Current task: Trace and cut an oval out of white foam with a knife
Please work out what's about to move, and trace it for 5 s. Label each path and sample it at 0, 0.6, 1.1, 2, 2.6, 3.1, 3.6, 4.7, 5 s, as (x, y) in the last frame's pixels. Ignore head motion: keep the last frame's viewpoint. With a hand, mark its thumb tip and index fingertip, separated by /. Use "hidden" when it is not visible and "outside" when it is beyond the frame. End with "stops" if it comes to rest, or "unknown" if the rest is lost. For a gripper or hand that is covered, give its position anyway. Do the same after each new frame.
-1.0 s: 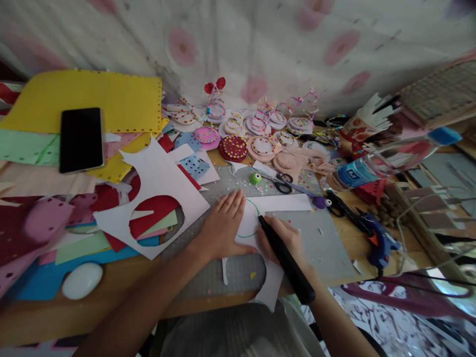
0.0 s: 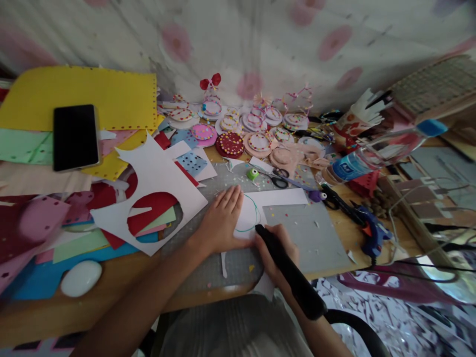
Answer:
black utility knife: (289, 270) (317, 236) (287, 221) (284, 222) (285, 223) (289, 218) (284, 207) (317, 225) (316, 239)
left hand: (255, 244)/(243, 194) (246, 250)/(238, 193) (245, 253)/(240, 195) (245, 251)/(241, 196) (243, 249)/(241, 196) (244, 250)/(241, 197) (244, 250)/(241, 197) (250, 251)/(240, 196) (237, 251)/(233, 196)
right hand: (259, 237)/(263, 237) (287, 230)/(287, 216) (255, 221)/(264, 225) (252, 221)/(264, 226) (253, 223)/(267, 229) (256, 220)/(270, 224) (257, 216)/(269, 217) (287, 216)/(289, 208) (279, 227)/(285, 234)

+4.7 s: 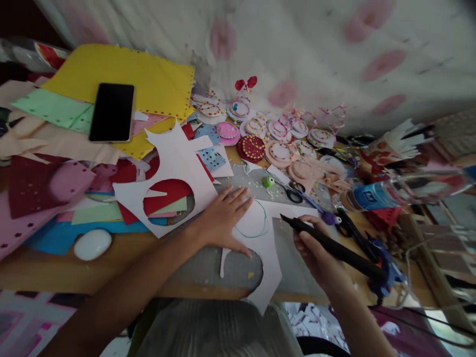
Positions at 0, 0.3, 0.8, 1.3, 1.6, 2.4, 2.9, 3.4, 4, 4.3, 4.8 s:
black utility knife: (332, 247) (327, 261) (283, 242) (280, 248) (278, 259) (305, 261) (279, 256) (274, 260) (277, 267) (282, 271) (324, 257)
left hand: (254, 256)/(253, 200) (241, 253)/(246, 198) (243, 250)/(246, 199) (245, 254)/(245, 197) (241, 251)/(244, 197) (241, 254)/(244, 197) (243, 250)/(243, 198) (246, 251)/(245, 198) (244, 251)/(247, 199) (245, 251)/(247, 198) (245, 257)/(248, 200)
right hand: (300, 231)/(302, 223) (289, 240)/(294, 248) (250, 234)/(254, 227) (249, 236)/(250, 230) (248, 240)/(247, 241) (269, 249)/(265, 247) (248, 235)/(252, 231) (246, 237)/(247, 235) (249, 243)/(244, 241) (253, 248)/(248, 246) (282, 241)/(287, 237)

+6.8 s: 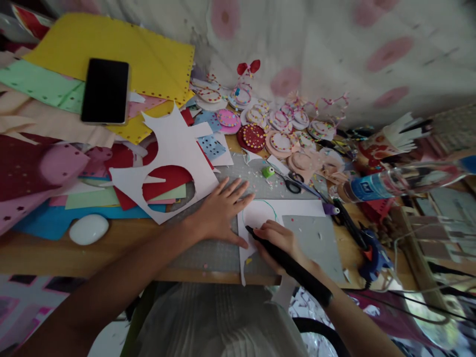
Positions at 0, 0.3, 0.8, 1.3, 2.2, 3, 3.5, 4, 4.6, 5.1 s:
black utility knife: (289, 264) (359, 257) (287, 261) (284, 265) (286, 267) (312, 242) (292, 261) (291, 260) (293, 252) (295, 239)
left hand: (248, 246)/(254, 195) (254, 254)/(254, 198) (250, 245)/(262, 205) (249, 246)/(262, 207) (244, 217)/(259, 207) (242, 238)/(256, 214) (243, 238)/(259, 213) (244, 223)/(259, 213) stops
right hand: (258, 242)/(252, 242) (303, 230)/(312, 230) (256, 233)/(262, 232) (256, 234)/(259, 233) (257, 242)/(256, 237) (278, 232)/(280, 229) (259, 236)/(264, 233) (259, 235)/(262, 234) (260, 235)/(263, 235) (261, 239)/(263, 236)

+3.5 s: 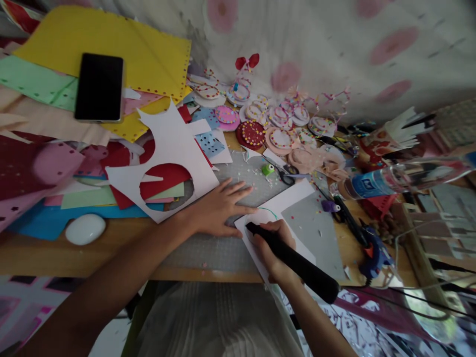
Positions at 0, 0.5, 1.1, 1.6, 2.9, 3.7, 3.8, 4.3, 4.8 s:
black utility knife: (292, 259) (291, 258) (293, 250) (295, 236) (292, 253) (292, 248) (292, 248) (309, 243) (295, 249)
left hand: (242, 236)/(258, 211) (243, 221)/(259, 211) (243, 222)/(259, 211) (240, 222)/(258, 211) (242, 236)/(256, 211) stops
right hand: (259, 234)/(263, 231) (258, 233)/(261, 231) (259, 233)/(263, 233) (260, 237)/(263, 233) (258, 229)/(262, 229) (258, 231)/(263, 233) (258, 232)/(262, 234) (275, 229)/(277, 229) (260, 226)/(266, 227)

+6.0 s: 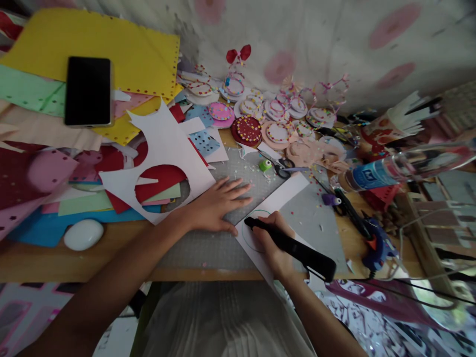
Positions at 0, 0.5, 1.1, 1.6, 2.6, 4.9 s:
black utility knife: (290, 246) (302, 246) (305, 243) (308, 246) (338, 226) (347, 240)
white foam sheet with drawn oval: (274, 238) (274, 237) (278, 241) (278, 241) (283, 244) (256, 241)
left hand: (241, 234)/(254, 202) (241, 236)/(254, 202) (204, 198)/(200, 189) (222, 254)/(229, 248) (264, 244)/(253, 232) unknown
right hand: (257, 227)/(262, 230) (266, 229)/(270, 229) (277, 225)/(278, 224) (283, 229)/(282, 226) (302, 213)/(302, 209) (353, 233)/(332, 224)

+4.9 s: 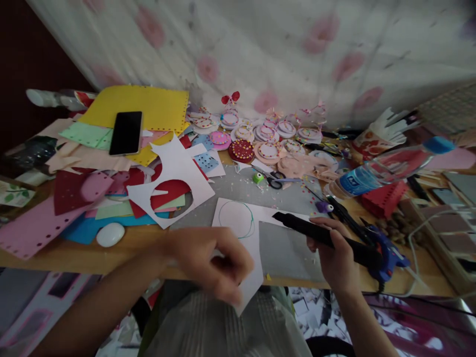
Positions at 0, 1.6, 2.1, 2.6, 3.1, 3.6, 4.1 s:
black utility knife: (325, 236) (276, 198) (269, 199) stops
white foam sheet with drawn oval: (248, 241) (240, 226) (241, 226) (240, 226) (239, 226) (242, 230) (244, 235)
right hand: (329, 228)/(313, 223) (276, 204)/(274, 196) (266, 206)/(252, 193) (263, 204)/(248, 192) (263, 200)/(249, 191) (266, 203)/(249, 192) (270, 205)/(250, 193)

